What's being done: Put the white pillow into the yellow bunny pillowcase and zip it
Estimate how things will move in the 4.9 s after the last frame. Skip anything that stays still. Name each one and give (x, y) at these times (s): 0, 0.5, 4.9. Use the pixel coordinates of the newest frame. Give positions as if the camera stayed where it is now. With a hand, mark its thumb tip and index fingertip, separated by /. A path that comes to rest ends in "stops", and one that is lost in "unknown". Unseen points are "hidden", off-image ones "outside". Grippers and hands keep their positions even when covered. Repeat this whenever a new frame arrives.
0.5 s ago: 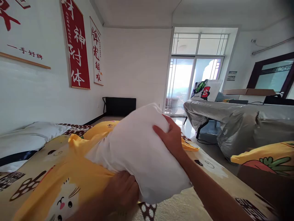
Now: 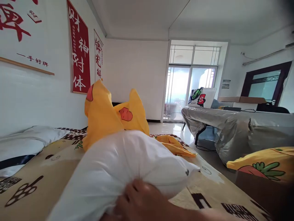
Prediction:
white pillow: (126, 169) (134, 213) (129, 197)
yellow bunny pillowcase: (110, 117) (120, 155) (112, 161)
right hand: (116, 208)/(116, 209) (134, 192)/(129, 172) (129, 180)/(119, 185)

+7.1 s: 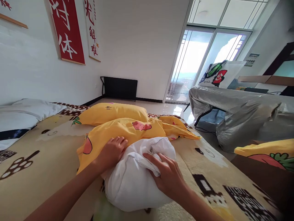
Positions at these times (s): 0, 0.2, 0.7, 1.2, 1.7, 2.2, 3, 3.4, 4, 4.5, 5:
white pillow: (138, 175) (138, 175) (174, 176) (157, 172) (152, 171) (151, 178) (150, 176) (148, 167) (160, 171) (167, 167) (173, 155)
yellow bunny pillowcase: (117, 135) (117, 134) (116, 140) (122, 138) (120, 138) (119, 141) (118, 138) (114, 141) (120, 147) (121, 147) (140, 127)
left hand: (125, 147)/(127, 144) (128, 145)/(131, 143) (162, 154)/(171, 155) (143, 156)/(147, 158) (134, 150)/(133, 150) (133, 157)/(133, 152) (129, 150)/(130, 146) (129, 145)/(131, 144) (134, 162)/(137, 162) (141, 156)/(140, 161) (136, 162)/(138, 155)

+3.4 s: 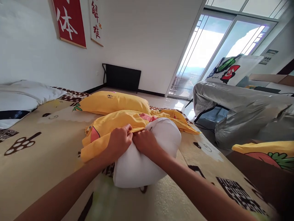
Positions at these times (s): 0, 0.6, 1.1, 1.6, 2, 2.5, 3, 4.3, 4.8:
white pillow: (147, 155) (158, 159) (166, 156) (173, 146) (179, 151) (185, 138) hidden (146, 80) hidden
yellow bunny pillowcase: (115, 128) (121, 134) (122, 134) (142, 116) (138, 119) (143, 113) (131, 94) (77, 77) (136, 97)
left hand: (130, 133)/(131, 132) (133, 149)/(136, 149) (141, 144)/(139, 149) (135, 149)/(139, 143) (141, 131)/(145, 126) (149, 135)/(151, 140) (161, 104)/(157, 111) (85, 79)/(90, 80) unknown
right hand: (136, 138)/(136, 140) (157, 141)/(153, 136) (136, 172)/(138, 152) (168, 141)/(176, 126) (149, 167)/(152, 154) (151, 133)/(151, 131) unknown

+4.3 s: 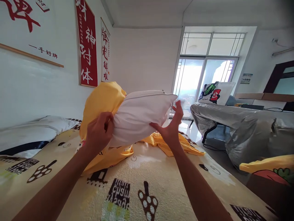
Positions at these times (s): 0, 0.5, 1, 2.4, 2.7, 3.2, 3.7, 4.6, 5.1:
white pillow: (140, 117) (144, 94) (159, 175) hidden (151, 165) (154, 169) (151, 167) (152, 155) (153, 150)
yellow bunny pillowcase: (103, 117) (141, 128) (174, 138) (170, 137) (165, 134) (162, 138) (159, 141) (153, 141) (147, 138)
right hand: (148, 124)/(164, 105) (182, 87)/(165, 89) (152, 185)/(166, 182) unknown

